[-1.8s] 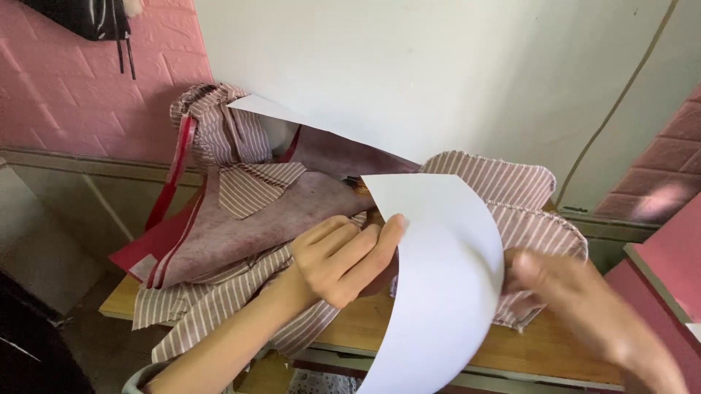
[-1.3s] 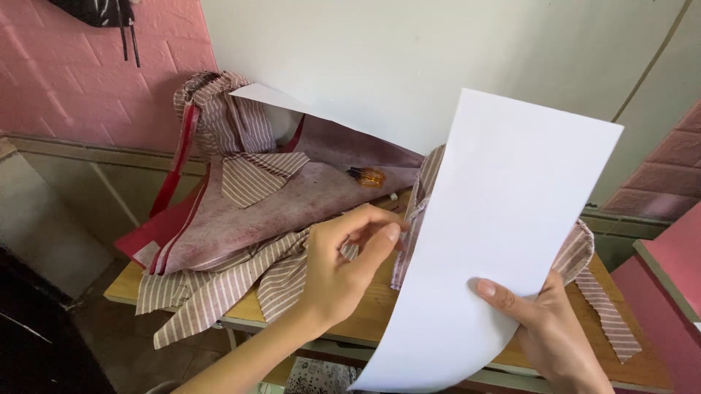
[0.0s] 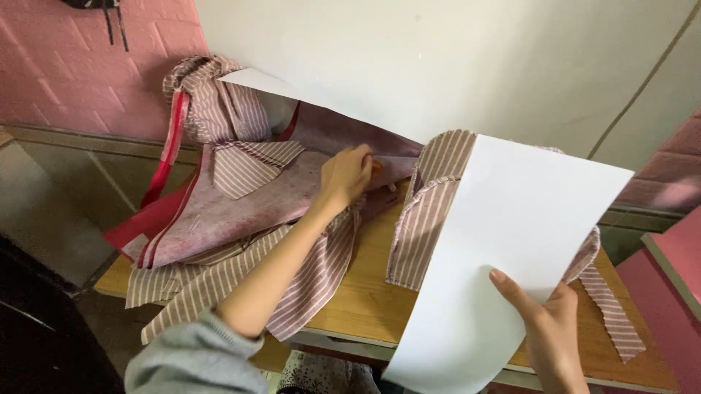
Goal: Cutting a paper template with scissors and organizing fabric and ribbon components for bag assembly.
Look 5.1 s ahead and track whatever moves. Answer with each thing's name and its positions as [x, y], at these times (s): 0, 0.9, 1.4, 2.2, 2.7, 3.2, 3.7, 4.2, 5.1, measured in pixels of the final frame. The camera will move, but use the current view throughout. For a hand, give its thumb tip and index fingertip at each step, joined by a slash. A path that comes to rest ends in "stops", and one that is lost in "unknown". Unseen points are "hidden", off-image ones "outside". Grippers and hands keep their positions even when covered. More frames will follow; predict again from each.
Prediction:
long white paper strip: [504, 257] [450, 257] [409, 241] [404, 247] [406, 247] [400, 250] [391, 254] [372, 258] [353, 268]
orange-handled scissors: [375, 166] [289, 199] [278, 282] [308, 282] [309, 281] [309, 281] [295, 286] [281, 287] [288, 282]
left hand: [367, 156]/[370, 165] [295, 208]/[275, 212] [271, 306]/[279, 288] [290, 312]/[259, 317] [286, 312]/[261, 317] [289, 310]/[275, 313] [273, 309]/[260, 328] [246, 305]/[262, 310] [256, 305]/[256, 317]
right hand: [494, 276]/[499, 259] [457, 270]/[455, 251] [414, 233]/[415, 229] [413, 253]/[413, 247] [417, 254]/[415, 247] [410, 254]/[409, 251] [402, 257]/[401, 255] [370, 245]/[386, 247] [349, 259]/[365, 259]

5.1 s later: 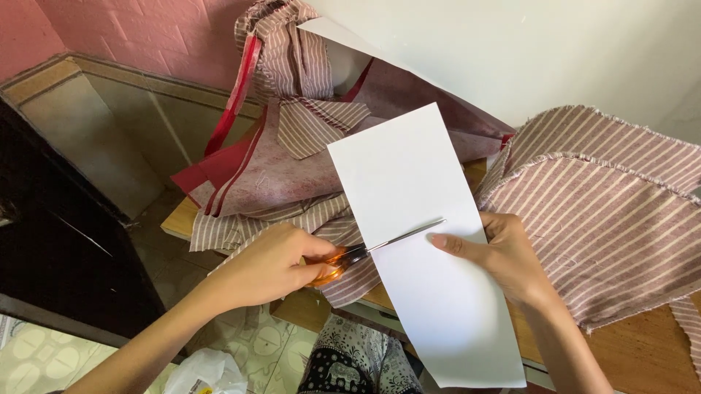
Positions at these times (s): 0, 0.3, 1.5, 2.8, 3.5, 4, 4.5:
long white paper strip: [427, 250] [433, 263] [438, 304] [458, 295] [618, 329] [631, 350] [651, 339]
small white paper piece: hidden hidden [402, 193] [402, 193] [493, 134] [546, 174] [546, 174]
orange-handled scissors: [357, 253] [358, 251] [371, 248] [372, 170] [443, 118] [454, 151] [388, 140]
striped fabric bag body: [592, 217] [592, 217] [592, 217] [592, 217] [592, 217] [619, 273] [646, 259]
left hand: [323, 271]/[321, 283] [325, 266]/[332, 275] [348, 262]/[354, 252] [355, 192]/[355, 181] [422, 134]/[421, 123] [423, 121]/[446, 128] [380, 130]/[380, 129]
right hand: [426, 240]/[440, 242] [433, 242]/[443, 242] [414, 247]/[428, 255] [478, 246]/[469, 244] [671, 310]/[681, 291] [695, 363]/[694, 348] outside

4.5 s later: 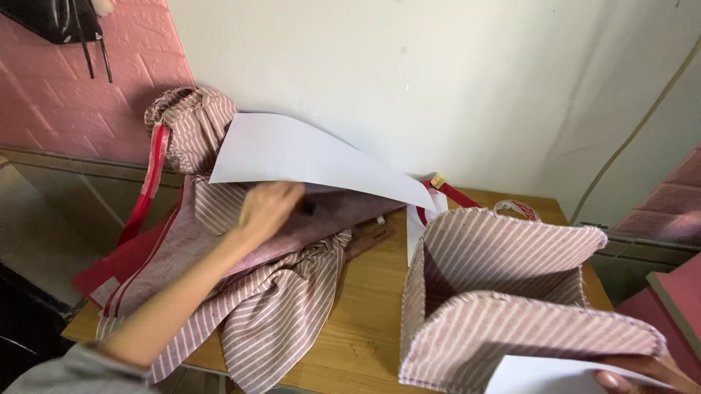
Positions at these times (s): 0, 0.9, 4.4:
long white paper strip: [553, 377] [581, 338] [388, 127]
orange-handled scissors: [307, 205] [259, 214] [259, 214]
striped fabric bag body: [515, 306] [522, 271] [402, 149]
left hand: [297, 196]/[298, 194] [263, 221]/[275, 213] [367, 95]/[345, 120]
right hand: [622, 359]/[618, 348] [657, 304]/[658, 286] outside

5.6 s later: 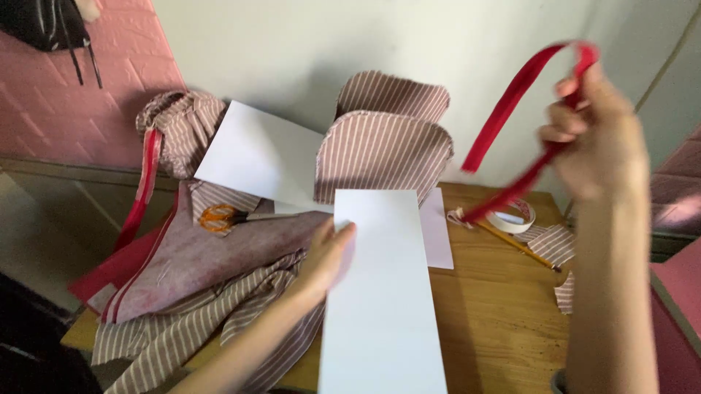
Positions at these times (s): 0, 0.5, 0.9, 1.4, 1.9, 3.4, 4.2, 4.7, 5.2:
long white paper strip: [380, 293] [391, 327] [389, 325] [391, 309] [400, 309] stops
red zipper with tag: [559, 115] [404, 306] [394, 312] [407, 273] [425, 254] [428, 279] [420, 281] [402, 288] [399, 288]
left hand: [353, 224]/[334, 218] [349, 263]/[345, 259] [358, 267]/[355, 255] [372, 275]/[349, 238] [430, 349]/[424, 335] [384, 231]/[395, 249] [396, 246]/[391, 238] [394, 248]/[389, 238] [381, 239]/[387, 247]
right hand: [593, 67]/[573, 85] [397, 302]/[386, 280] [383, 290]/[385, 297] [449, 207]/[438, 215] [476, 199]/[478, 218] [407, 269]/[411, 263] [404, 242]/[398, 252] [393, 249]/[385, 257] [384, 249]/[380, 263]

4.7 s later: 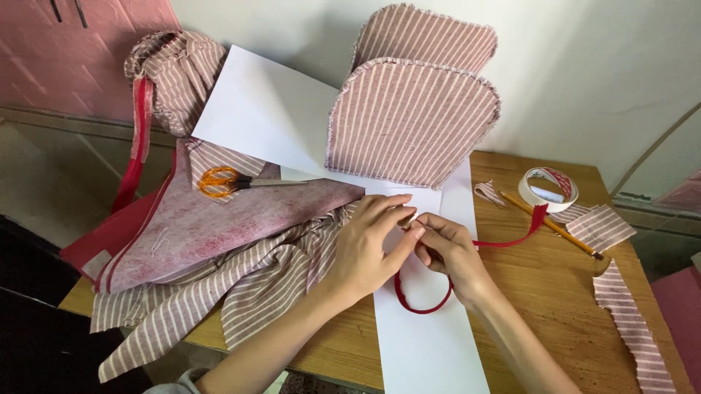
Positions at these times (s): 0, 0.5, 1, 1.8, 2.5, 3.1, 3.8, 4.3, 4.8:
left hand: [420, 229]/[414, 216] [404, 217]/[410, 226] [402, 212]/[408, 224] [408, 219]/[413, 225] [400, 206]/[410, 206] stops
right hand: [417, 227]/[406, 236] [406, 227]/[400, 243] [409, 228]/[400, 242] [417, 228]/[403, 237] [404, 233]/[403, 222] [424, 215]/[411, 236] [420, 217]/[406, 225] [415, 228]/[410, 219] [423, 223]/[410, 222]

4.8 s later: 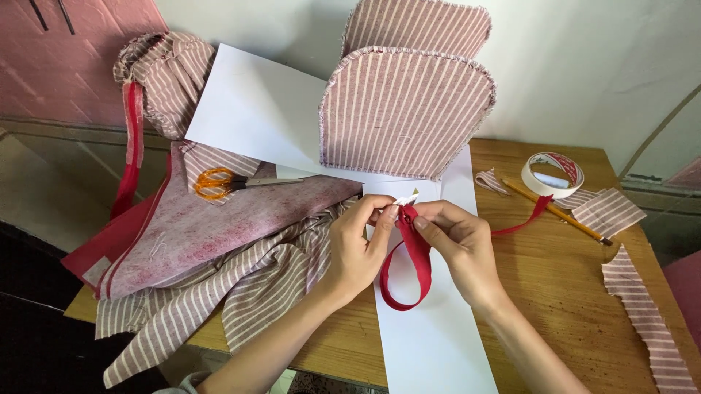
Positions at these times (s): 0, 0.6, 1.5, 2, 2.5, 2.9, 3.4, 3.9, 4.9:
red zipper with tag: [414, 258] [427, 253] [432, 271] [432, 271] [430, 267] [430, 268] [427, 265] [426, 261] [422, 257]
left hand: [392, 204]/[398, 209] [397, 208]/[397, 212] [401, 213]/[394, 216] [401, 214]/[392, 215] [401, 212]/[391, 216] [402, 213]/[391, 216] [399, 211]/[390, 217] [409, 222]/[394, 226] [401, 218]/[393, 224]
right hand: [417, 217]/[404, 217] [425, 227]/[412, 216] [419, 234]/[417, 244] [437, 199]/[400, 232] [421, 216]/[404, 217] [423, 217]/[401, 219] [418, 225]/[415, 221] [427, 216]/[418, 231] [413, 219]/[408, 224]

